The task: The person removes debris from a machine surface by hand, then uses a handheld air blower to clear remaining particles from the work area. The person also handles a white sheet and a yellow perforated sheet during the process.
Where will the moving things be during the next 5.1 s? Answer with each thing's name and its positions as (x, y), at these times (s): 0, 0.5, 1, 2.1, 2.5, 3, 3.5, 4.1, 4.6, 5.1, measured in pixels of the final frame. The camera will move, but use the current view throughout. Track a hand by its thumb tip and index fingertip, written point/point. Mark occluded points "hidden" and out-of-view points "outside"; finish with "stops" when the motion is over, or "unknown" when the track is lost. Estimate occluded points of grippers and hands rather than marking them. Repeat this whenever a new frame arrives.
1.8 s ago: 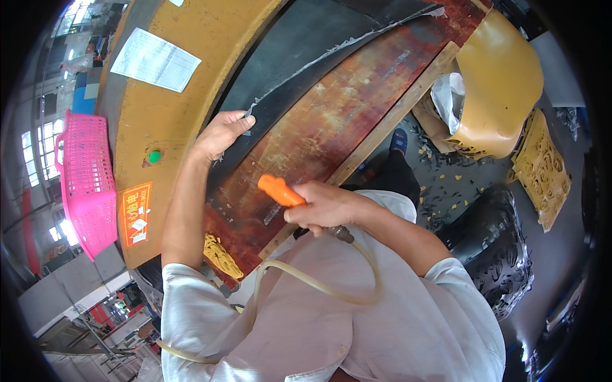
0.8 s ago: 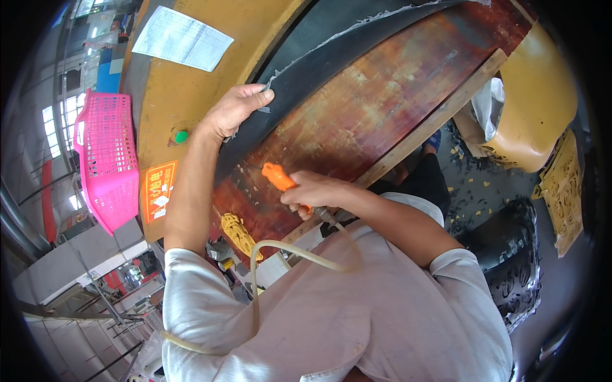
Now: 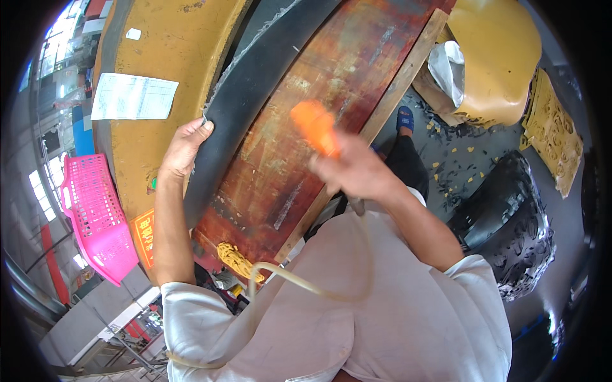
orange air blow gun with hose: (317, 129) (336, 106) (363, 26) (325, 68) (325, 62) (312, 65) (307, 57) (292, 79) (276, 92) (250, 149)
large black leather sheet: (249, 84) (252, 78) (248, 71) (225, 70) (212, 66) (220, 66) (221, 65) (216, 65) (213, 71) (225, 83)
left hand: (211, 122)/(219, 121) (211, 126)/(220, 121) (206, 132)/(213, 127) (167, 122)/(174, 114) (156, 121)/(160, 117) (164, 124)/(170, 117) (167, 125)/(172, 119) (163, 124)/(166, 120) (164, 124)/(168, 117) (180, 129)/(183, 121)
right hand: (310, 176)/(311, 167) (342, 131)/(338, 117) (354, 60)/(351, 56) (313, 96)/(312, 96) (312, 80)/(312, 79) (296, 91)/(294, 90) (299, 81)/(295, 77) (297, 92)/(294, 90) (274, 124)/(274, 118) (255, 167)/(259, 169)

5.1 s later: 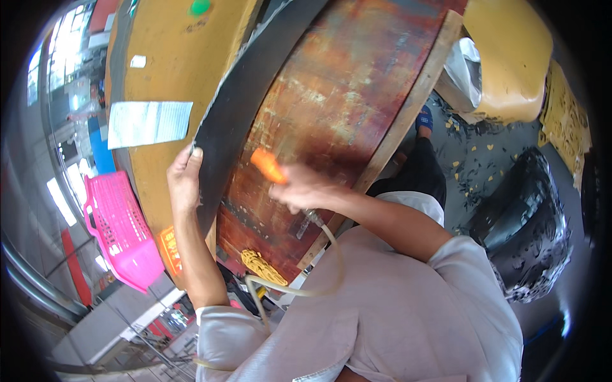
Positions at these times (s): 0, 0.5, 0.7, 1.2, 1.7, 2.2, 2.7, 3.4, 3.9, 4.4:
orange air blow gun with hose: (270, 166) (275, 159) (285, 167) (259, 176) (252, 197) (247, 204) (243, 197) (223, 215) (337, 47) (401, 67)
large black leather sheet: (239, 100) (241, 99) (245, 102) (256, 103) (233, 107) (232, 109) (231, 111) (236, 106) (230, 101) (308, 95)
left hand: (198, 150)/(201, 140) (198, 145)/(203, 136) (204, 151)/(207, 141) (213, 149)/(214, 138) (193, 139)/(195, 130) (194, 137)/(197, 128) (195, 137)/(198, 129) (195, 134)/(200, 127) (191, 157)/(191, 147) (287, 172)/(286, 164)
right hand: (275, 185)/(279, 185) (277, 191)/(278, 186) (282, 188)/(284, 188) (254, 201)/(258, 202) (248, 209)/(253, 211) (240, 213)/(245, 218) (238, 216)/(241, 219) (228, 232)/(232, 233) (320, 68)/(322, 66) (378, 75)/(376, 69)

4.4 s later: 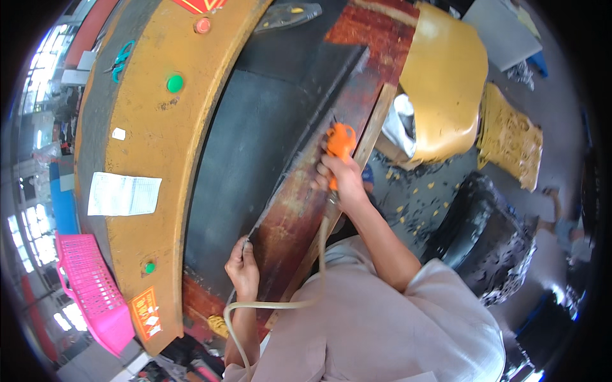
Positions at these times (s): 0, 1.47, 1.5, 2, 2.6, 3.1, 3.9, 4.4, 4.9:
orange air blow gun with hose: (340, 145) (402, 109) (403, 111) (420, 128) (271, 109) (277, 216) (255, 213) (238, 233) (254, 251)
large black leather sheet: (258, 167) (269, 174) stops
left hand: (248, 243)/(246, 236) (349, 104)/(325, 81) (349, 104)/(327, 80) (343, 106)/(326, 85) (235, 160)/(218, 157) (261, 228)/(239, 224) (220, 256)/(207, 259) (233, 273)/(230, 278) (260, 264)/(246, 272)
right hand: (322, 155)/(320, 148) (394, 128)/(395, 126) (395, 130)/(395, 128) (411, 147)/(404, 136) (277, 129)/(273, 127) (288, 233)/(283, 225) (266, 228)/(261, 218) (252, 245)/(248, 235) (267, 255)/(264, 252)

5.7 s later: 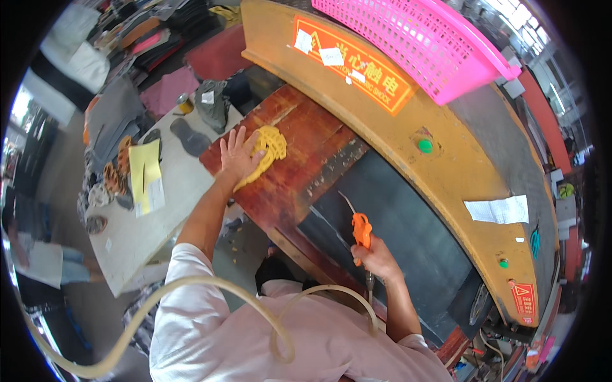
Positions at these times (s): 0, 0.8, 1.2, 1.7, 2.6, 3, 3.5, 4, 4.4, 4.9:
orange air blow gun with hose: (361, 231) (405, 253) (444, 312) (469, 315) (410, 332) (398, 298) (365, 189) (214, 201) (239, 234) (255, 237)
left hand: (264, 153)/(257, 133) (265, 152)/(266, 135) (258, 143)/(257, 129) (321, 178)/(321, 162) (369, 282)/(384, 272) (325, 249)/(326, 226) (261, 165)/(253, 146) (182, 213)/(173, 206) (147, 199)/(133, 195) (155, 202)/(141, 198)
right hand: (356, 243)/(356, 239) (391, 255)/(390, 257) (437, 308)/(435, 310) (461, 315)/(459, 316) (402, 343)/(400, 338) (396, 317)/(391, 311) (362, 210)/(367, 205) (228, 208)/(232, 205) (245, 237)/(251, 235) (260, 245)/(269, 244)

